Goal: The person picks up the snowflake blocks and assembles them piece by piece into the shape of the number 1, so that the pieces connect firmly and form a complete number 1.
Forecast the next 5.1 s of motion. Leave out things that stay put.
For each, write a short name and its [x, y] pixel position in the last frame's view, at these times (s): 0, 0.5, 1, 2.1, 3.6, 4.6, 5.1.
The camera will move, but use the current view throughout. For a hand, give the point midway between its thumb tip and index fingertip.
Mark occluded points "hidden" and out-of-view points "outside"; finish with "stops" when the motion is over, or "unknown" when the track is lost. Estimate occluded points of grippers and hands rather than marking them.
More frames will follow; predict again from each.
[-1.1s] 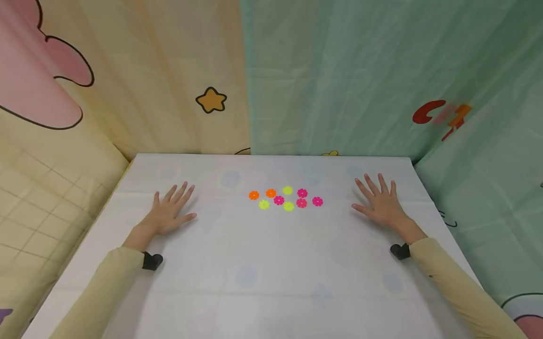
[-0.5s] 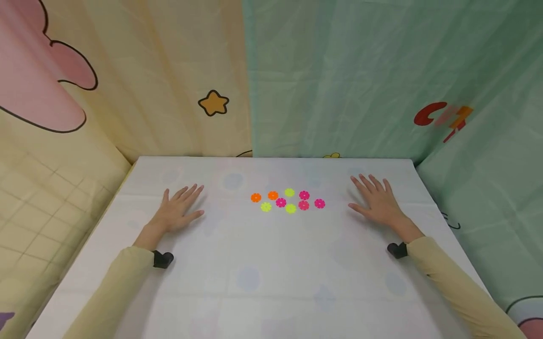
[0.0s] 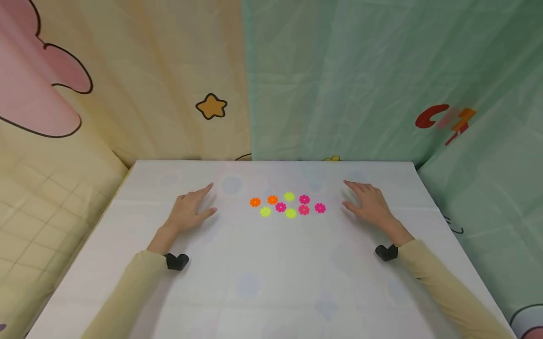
orange snowflake block: [255, 202] [255, 202] [255, 202] [255, 202] [254, 201] [266, 195] [274, 196]
magenta snowflake block: [320, 208] [320, 208] [320, 208] [320, 208] [320, 207] [311, 197] [299, 194]
left hand: [211, 196] [232, 196] [245, 198] [254, 201] [251, 201] [262, 194] [270, 195]
right hand: [344, 193] [333, 196] [327, 199] [321, 205] [321, 206] [313, 195] [301, 192]

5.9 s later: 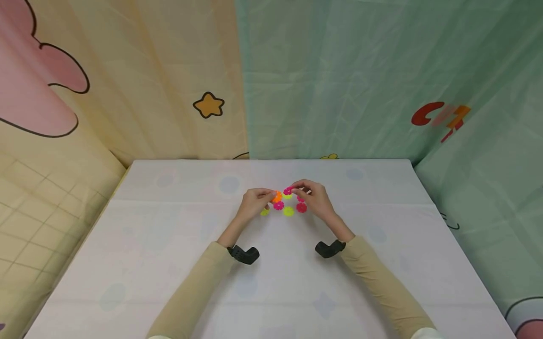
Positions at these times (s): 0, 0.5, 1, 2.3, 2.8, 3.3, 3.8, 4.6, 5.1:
orange snowflake block: [278, 196] [280, 198] [280, 200] [284, 199] [281, 199] [272, 197] [271, 196] [266, 206] [261, 208]
magenta snowflake block: [288, 191] [287, 193] [286, 194] [288, 194] [286, 193] [284, 192] [282, 193] [272, 195] [267, 195]
right hand: [289, 190] [289, 191] [289, 192] [291, 192] [289, 191] [287, 192] [288, 190] [300, 199] [301, 206]

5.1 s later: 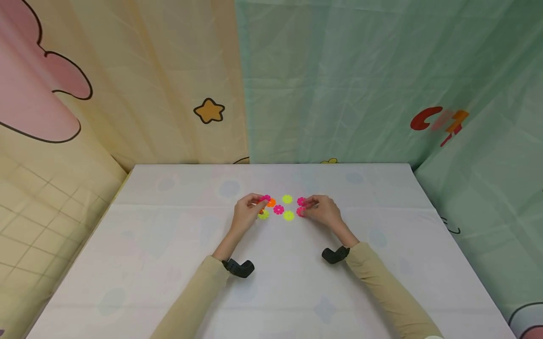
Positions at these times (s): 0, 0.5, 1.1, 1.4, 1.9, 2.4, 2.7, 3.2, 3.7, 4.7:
orange snowflake block: [260, 212] [263, 213] [264, 214] [265, 214] [266, 214] [271, 214] [272, 215] hidden hidden hidden
magenta snowflake block: [266, 199] [268, 201] [270, 202] [270, 202] [271, 202] [277, 202] stops
coral pink snowflake block: [301, 212] [301, 213] [302, 212] [302, 211] [301, 207] [296, 201] [292, 198] [288, 198] stops
left hand: [265, 200] [265, 205] [267, 206] [267, 203] [270, 205] [274, 207] [277, 206] stops
right hand: [301, 210] [300, 212] [300, 212] [302, 209] [301, 204] [296, 198] [292, 196] [289, 195] stops

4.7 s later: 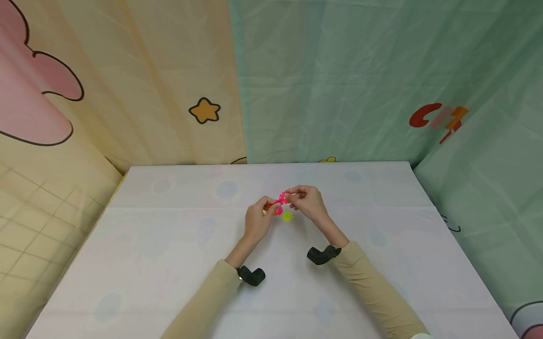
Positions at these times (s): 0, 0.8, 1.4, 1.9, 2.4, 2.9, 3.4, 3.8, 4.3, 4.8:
magenta snowflake block: [277, 202] [276, 202] [273, 203] [267, 202] [263, 203] [261, 203] [261, 204] [259, 206] hidden hidden
coral pink snowflake block: [283, 198] [282, 199] [281, 198] [274, 198] [271, 199] [269, 199] [269, 199] [268, 200] [270, 200] [273, 201]
left hand: [277, 206] [276, 204] [277, 203] [273, 201] [270, 202] [268, 202] [268, 202] [266, 204] [268, 204] [271, 204]
right hand: [284, 195] [285, 194] [283, 194] [293, 192] [302, 192] [302, 196] [301, 201] stops

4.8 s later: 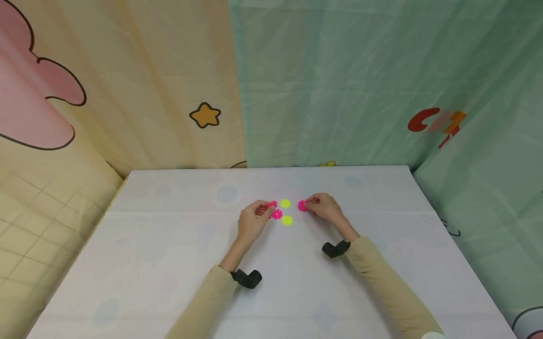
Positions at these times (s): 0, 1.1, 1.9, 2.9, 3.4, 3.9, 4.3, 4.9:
coral pink snowflake block: [272, 204] [277, 204] [280, 204] [279, 201] [275, 202] [273, 207] [269, 204] [260, 203]
magenta snowflake block: [303, 205] [294, 196] [286, 195] [283, 195] [281, 196] [280, 200] [274, 197] [266, 197]
right hand: [305, 206] [295, 193] [288, 193] [283, 193] [283, 192] [283, 193] [283, 194] [287, 203]

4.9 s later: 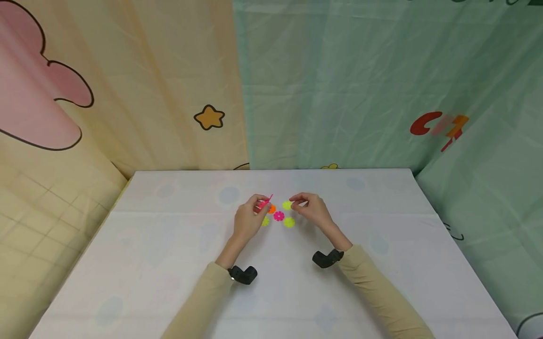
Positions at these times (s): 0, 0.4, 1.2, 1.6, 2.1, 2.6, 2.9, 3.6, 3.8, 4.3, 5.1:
neon yellow snowflake block: [289, 222] [289, 222] [288, 221] [290, 220] [292, 221] [292, 209] [291, 205] [288, 198] [287, 197] [283, 198] [281, 195]
right hand: [289, 204] [288, 211] [285, 222] [285, 223] [288, 223] [288, 209] [289, 204] [287, 195] [286, 193] [282, 194] [280, 192]

